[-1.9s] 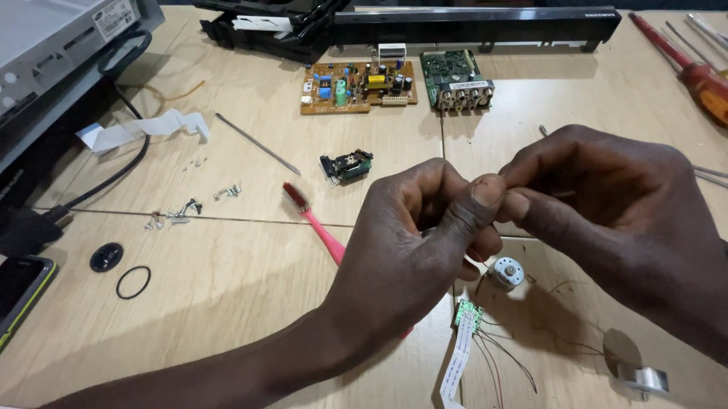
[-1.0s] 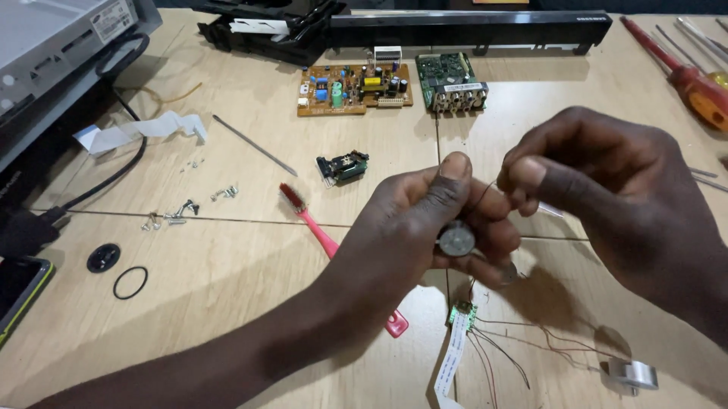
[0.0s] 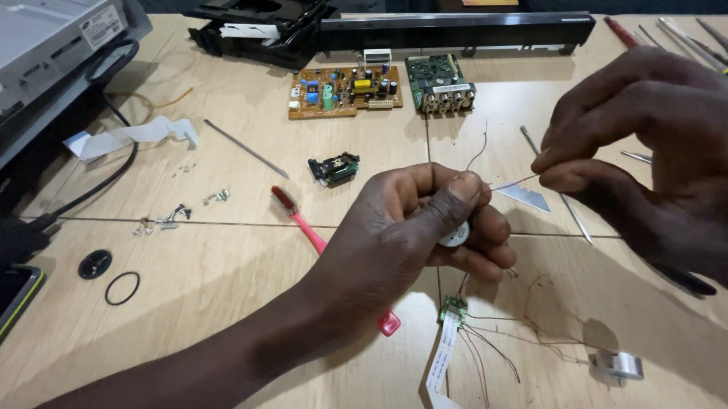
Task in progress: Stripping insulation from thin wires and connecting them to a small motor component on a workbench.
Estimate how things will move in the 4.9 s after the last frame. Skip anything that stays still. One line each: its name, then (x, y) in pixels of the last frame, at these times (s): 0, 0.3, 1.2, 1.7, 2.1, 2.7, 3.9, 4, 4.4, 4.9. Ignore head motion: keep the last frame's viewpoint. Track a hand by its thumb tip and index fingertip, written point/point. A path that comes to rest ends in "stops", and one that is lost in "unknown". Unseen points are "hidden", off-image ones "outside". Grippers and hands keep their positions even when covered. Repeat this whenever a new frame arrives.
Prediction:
small round motor with two thin leads: (454, 234) (456, 233) (446, 218) (440, 211) (446, 219) (467, 230) hidden hidden (448, 231) (460, 249)
small green circuit board with white ribbon cable: (454, 310) (454, 310) (454, 310) (454, 310) (454, 310) (454, 310) (479, 316) (477, 306) (465, 286) (473, 272)
wide silver spindle motor: (618, 366) (618, 366) (618, 366) (618, 366) (618, 366) (618, 366) (632, 374) (633, 375) (637, 377) (631, 367)
short thin black wire: (498, 351) (498, 351) (498, 351) (498, 351) (498, 351) (498, 351) (516, 365) stops
left hand: (480, 181)/(492, 214) (479, 184)/(485, 208) (467, 174)/(471, 209) (461, 166)/(461, 198) (471, 178)/(471, 199) (493, 193)/(494, 214) (488, 174)/(483, 208) (497, 183)/(492, 207) (481, 174)/(479, 202) (497, 197)/(493, 219)
right hand: (544, 160)/(542, 158) (635, 125)/(619, 177) outside/(604, 174) outside/(648, 178) outside/(647, 278) outside/(542, 383) (524, 274)/(518, 293) (521, 265)/(504, 270) (505, 276)/(488, 275) (519, 232)/(513, 203)

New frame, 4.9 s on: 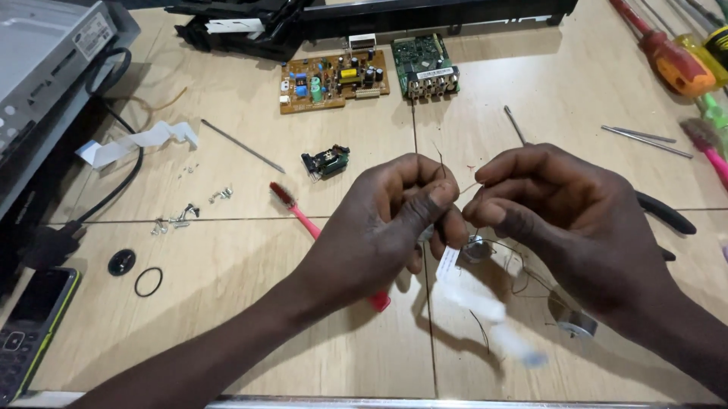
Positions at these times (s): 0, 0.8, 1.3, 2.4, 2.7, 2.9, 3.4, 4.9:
small round motor with two thin leads: (427, 233) hidden hidden hidden hidden hidden hidden (408, 221)
small green circuit board with white ribbon cable: (453, 247) (452, 250) (452, 241) (459, 231) (459, 232) (460, 233) (456, 235) (454, 236)
short thin black wire: (480, 327) (490, 309) stops
left hand: (454, 188)/(455, 205) (452, 195)/(451, 213) (466, 206)/(461, 213) (463, 205)/(464, 206) (463, 207)/(461, 203) (465, 208)/(467, 201) (467, 210)/(471, 205) (468, 209)/(465, 221)
right hand: (482, 213)/(479, 187) (477, 211)/(469, 199) (479, 214)/(469, 206) (472, 221)/(477, 199) (471, 221)/(481, 201) (473, 222)/(487, 199) (472, 229)/(489, 199) (476, 224)/(474, 211)

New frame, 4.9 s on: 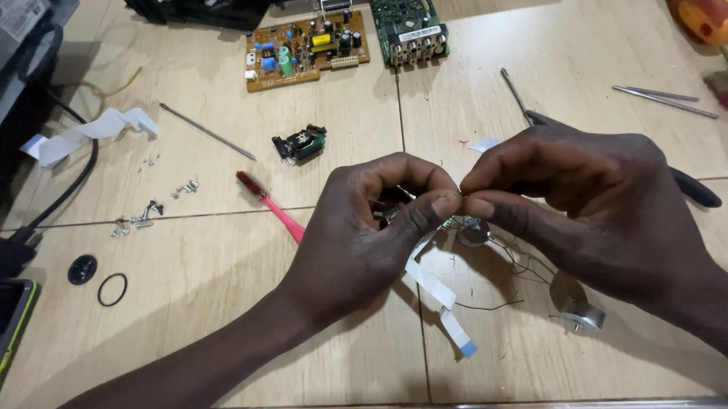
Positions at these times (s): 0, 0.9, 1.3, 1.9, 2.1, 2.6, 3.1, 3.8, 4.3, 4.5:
small round motor with two thin leads: (389, 212) (401, 224) (395, 223) hidden hidden hidden (393, 221) hidden hidden hidden
small green circuit board with white ribbon cable: (446, 224) (438, 284) (427, 231) (430, 302) (433, 307) (437, 208) (439, 244) (435, 306) stops
left hand: (459, 196)/(456, 210) (456, 216)/(456, 208) (445, 207)/(438, 204) (440, 189)/(440, 206) (447, 197)/(447, 203) (467, 214)/(464, 199) (450, 205)/(456, 219) (457, 215)/(448, 206) (457, 207)/(452, 216) (462, 216)/(468, 198)
right hand: (470, 212)/(468, 195) (472, 213)/(474, 203) (482, 215)/(480, 223) (474, 200)/(465, 229) (473, 206)/(465, 227) (484, 215)/(482, 216) (477, 169)/(472, 167) (485, 200)/(460, 241) (477, 218)/(480, 239) (483, 216)/(482, 236)

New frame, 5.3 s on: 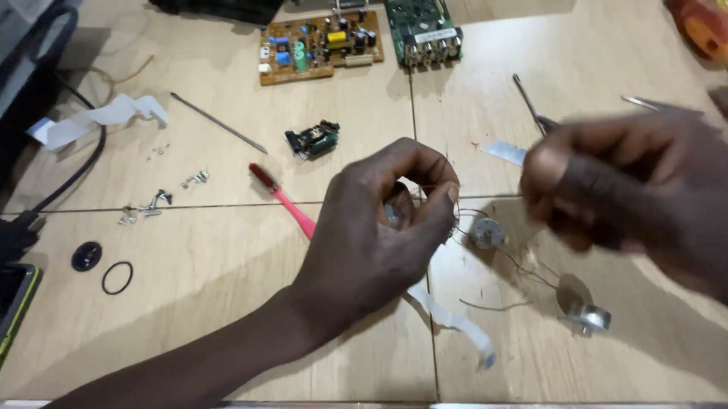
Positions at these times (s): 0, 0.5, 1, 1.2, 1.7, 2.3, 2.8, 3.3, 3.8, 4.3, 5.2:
small round motor with two thin leads: (392, 214) (393, 214) (393, 214) (396, 221) (404, 227) (404, 226) (404, 225) (407, 233) (399, 214) (401, 221) hidden
small green circuit board with white ribbon cable: (448, 231) (448, 224) (446, 238) (424, 297) (444, 221) (441, 225) (440, 215) (445, 221) (448, 242) (417, 288) (429, 242)
left hand: (453, 193)/(449, 207) (472, 204)/(473, 207) (456, 197)/(455, 207) (456, 205)/(454, 208) (467, 208)/(462, 211) (474, 211)/(468, 212) (478, 216)/(470, 223) (468, 211)/(463, 214) (471, 202)/(468, 213) (472, 216)/(471, 221) (473, 210)/(467, 213)
right hand: (528, 168)/(530, 213) (491, 210)/(490, 245) (535, 138)/(505, 192) (501, 196)/(478, 241) (491, 221)/(473, 214) (483, 228)/(478, 218) (496, 220)/(495, 204) (484, 215)/(482, 245) (504, 179)/(491, 173) (480, 217)/(477, 208) (480, 214)/(482, 229)

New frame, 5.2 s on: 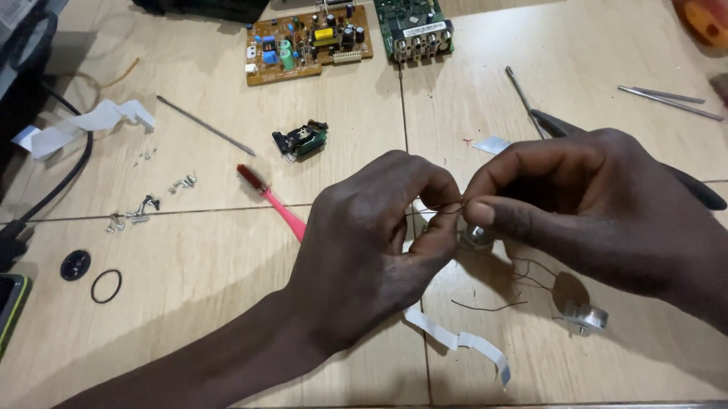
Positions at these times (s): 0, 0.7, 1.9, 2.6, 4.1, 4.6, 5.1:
small round motor with two thin leads: hidden (380, 214) (392, 228) (384, 214) (384, 218) hidden hidden
small green circuit board with white ribbon cable: (414, 243) (444, 228) (416, 302) (447, 225) (434, 252) (439, 243) (433, 238)
left hand: (457, 211)/(449, 213) (449, 198)/(443, 203) (454, 217)/(452, 217) (457, 200)/(452, 208) (466, 220)/(466, 221) (460, 207)/(464, 218) (451, 200)/(462, 205)
right hand: (467, 213)/(470, 228) (484, 178)/(473, 219) (463, 212)/(457, 234) (478, 198)/(472, 222) (474, 219)/(464, 213) (480, 202)/(466, 173) (460, 210)/(462, 191)

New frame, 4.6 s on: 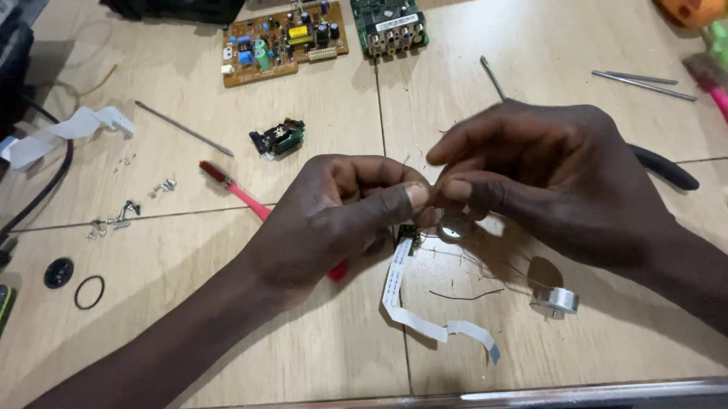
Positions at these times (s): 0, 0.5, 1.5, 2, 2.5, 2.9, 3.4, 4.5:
small green circuit board with white ribbon cable: (408, 235) (403, 231) (402, 233) (401, 241) (411, 212) (412, 219) (416, 214) (410, 220)
left hand: (426, 198)/(433, 209) (416, 191)/(429, 196) (426, 193)/(430, 203) (428, 198)/(428, 207) (414, 172)/(418, 180) (418, 177)/(419, 188) (419, 184)/(422, 195) (412, 174)/(427, 194)
right hand: (447, 192)/(433, 164) (429, 201)/(431, 182) (435, 199)/(441, 194) (451, 200)/(442, 190) (440, 190)/(447, 167) (418, 204)/(432, 171) (433, 185)/(436, 181) (418, 200)/(435, 180)

